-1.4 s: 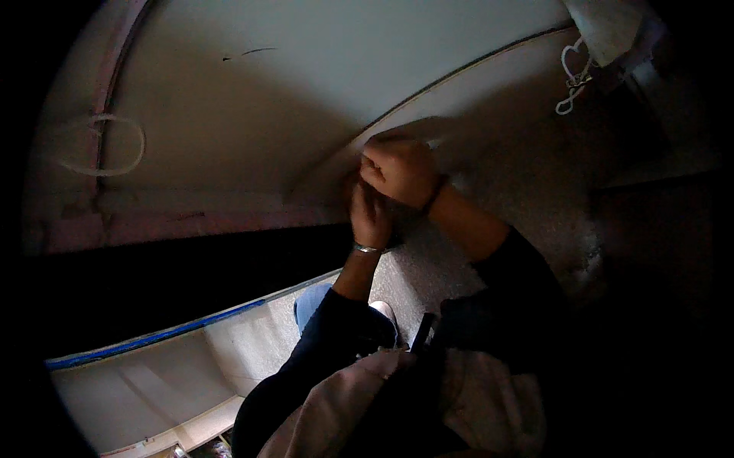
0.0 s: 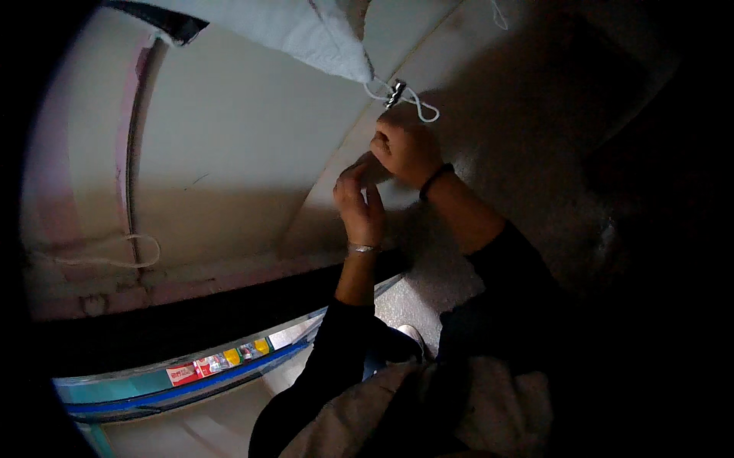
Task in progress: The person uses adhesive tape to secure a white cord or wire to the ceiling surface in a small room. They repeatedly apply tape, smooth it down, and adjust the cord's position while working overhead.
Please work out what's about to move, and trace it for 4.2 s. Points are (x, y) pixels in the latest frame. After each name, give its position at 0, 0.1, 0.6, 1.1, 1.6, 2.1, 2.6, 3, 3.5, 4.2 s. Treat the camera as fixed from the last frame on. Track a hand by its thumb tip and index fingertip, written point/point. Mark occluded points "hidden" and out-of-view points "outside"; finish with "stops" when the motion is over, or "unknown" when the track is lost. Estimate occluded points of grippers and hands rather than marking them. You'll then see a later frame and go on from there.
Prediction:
white adhesive wall sheet: (396, 143) (394, 143) (395, 134) (405, 107) (418, 107) (432, 82) (451, 72) (466, 75) (472, 66) (465, 55)
left hand: (370, 187)/(364, 167) (371, 186)/(365, 165) (402, 146)/(397, 122) (421, 117)/(419, 94) (428, 106)/(423, 76) (443, 97)/(438, 62) (460, 77)/(467, 41) (474, 50)/(483, 18) (488, 14)/outside outside
right hand: (376, 139)/(386, 140) (379, 132)/(388, 132) (394, 109)/(401, 111) (408, 77)/(417, 83) (429, 57)/(436, 65) (444, 29)/(447, 36) (488, 5)/outside (493, 16)/outside outside outside

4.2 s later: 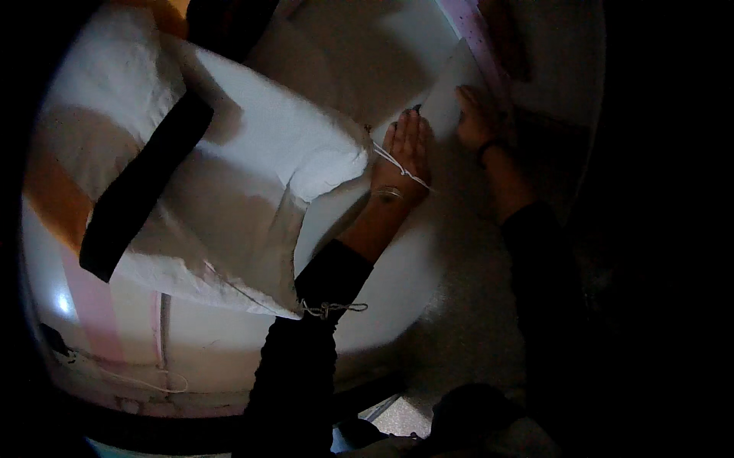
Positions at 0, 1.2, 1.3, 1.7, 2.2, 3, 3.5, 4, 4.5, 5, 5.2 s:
white adhesive wall sheet: (401, 223) (420, 218) (414, 220) (416, 221) (388, 226) (367, 263) (362, 280) (365, 297) (364, 296) (368, 305) (378, 295)
left hand: (420, 158)/(418, 120) (426, 167)/(422, 124) (423, 167)/(420, 123) (431, 174)/(424, 126) (389, 170)/(386, 135) (382, 238)/(382, 213) (373, 278)/(369, 254) (372, 315)/(365, 295) (372, 334)/(363, 317) (378, 352)/(363, 340) (393, 352)/(385, 340)

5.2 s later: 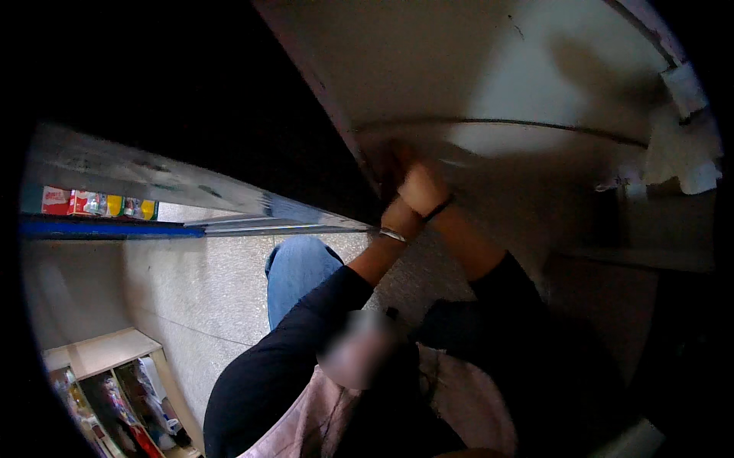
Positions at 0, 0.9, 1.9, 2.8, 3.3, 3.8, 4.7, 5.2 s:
white adhesive wall sheet: (499, 149) (504, 153) (505, 143) (503, 135) (515, 133) (532, 141) (539, 139) (556, 130)
left hand: (428, 209)/(429, 187) (431, 208)/(430, 189) (410, 172)/(384, 132) (438, 168)/(428, 121) (452, 157)/(461, 111) (452, 180)/(466, 138) (491, 157)/(513, 106) (549, 162)/(576, 134)
right hand: (389, 171)/(389, 156) (372, 161)/(365, 145) (413, 141)/(416, 136) (460, 128)/(463, 129) (482, 129)/(483, 130) (499, 160)/(497, 162) (567, 141)/(596, 129) (579, 137)/(603, 121)

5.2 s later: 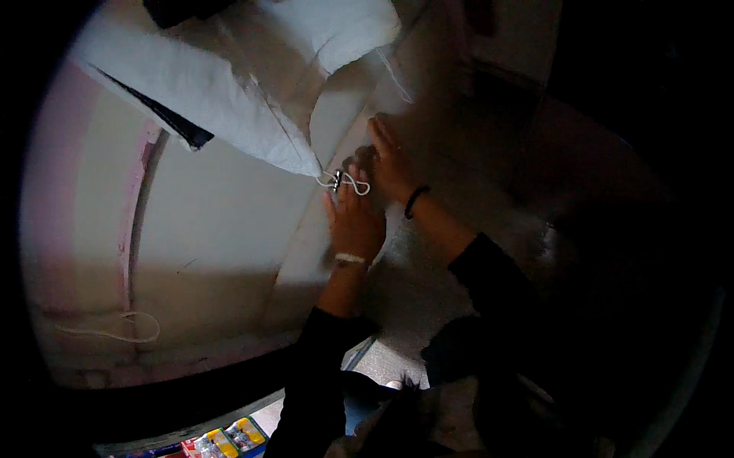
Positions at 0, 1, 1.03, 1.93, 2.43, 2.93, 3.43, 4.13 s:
white adhesive wall sheet: (350, 189) (361, 189) (362, 190) (364, 177) (359, 177) (355, 196) (336, 202) (326, 238)
left hand: (374, 209)/(358, 173) (366, 168)/(360, 132) (366, 169)/(360, 132) (377, 136)/(363, 104) (381, 137)/(368, 101) (393, 196)/(388, 167) (378, 232)/(382, 209) (378, 297)/(374, 288)
right hand: (377, 155)/(369, 121) (393, 122)/(384, 95) (393, 123)/(384, 95) (411, 80)/(403, 55) (422, 53)/(419, 32) (418, 106)/(429, 88) (410, 112)/(419, 98) (412, 121)/(409, 119)

